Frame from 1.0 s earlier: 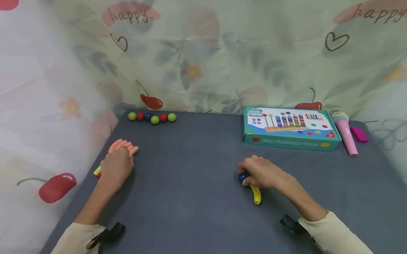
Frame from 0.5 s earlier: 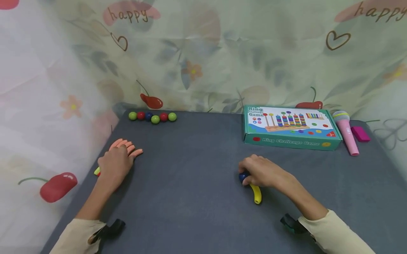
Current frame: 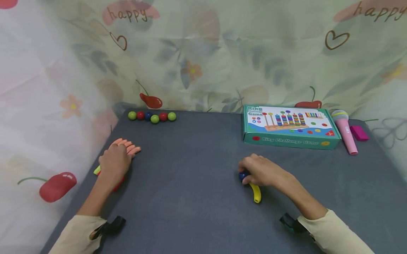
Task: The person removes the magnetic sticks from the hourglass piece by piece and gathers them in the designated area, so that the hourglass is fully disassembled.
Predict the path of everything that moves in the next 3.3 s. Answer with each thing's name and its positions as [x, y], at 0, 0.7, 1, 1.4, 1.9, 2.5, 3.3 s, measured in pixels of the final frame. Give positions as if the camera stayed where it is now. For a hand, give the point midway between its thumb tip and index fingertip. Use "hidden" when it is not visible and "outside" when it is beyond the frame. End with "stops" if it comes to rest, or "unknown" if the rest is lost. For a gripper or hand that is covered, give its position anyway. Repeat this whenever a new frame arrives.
dark blue magnetic ball: [244, 176] [237, 176] [235, 175] [236, 172] [222, 161] [190, 152] [182, 118]
yellow curved magnetic stick: [256, 192] [251, 190] [247, 192] [237, 186] [211, 171] [174, 161] [138, 152]
left hand: [131, 153] [199, 167] [238, 195] [232, 193] [208, 173] [171, 165] [142, 159]
right hand: [240, 178] [233, 175] [230, 174] [232, 171] [220, 161] [186, 151] [180, 118]

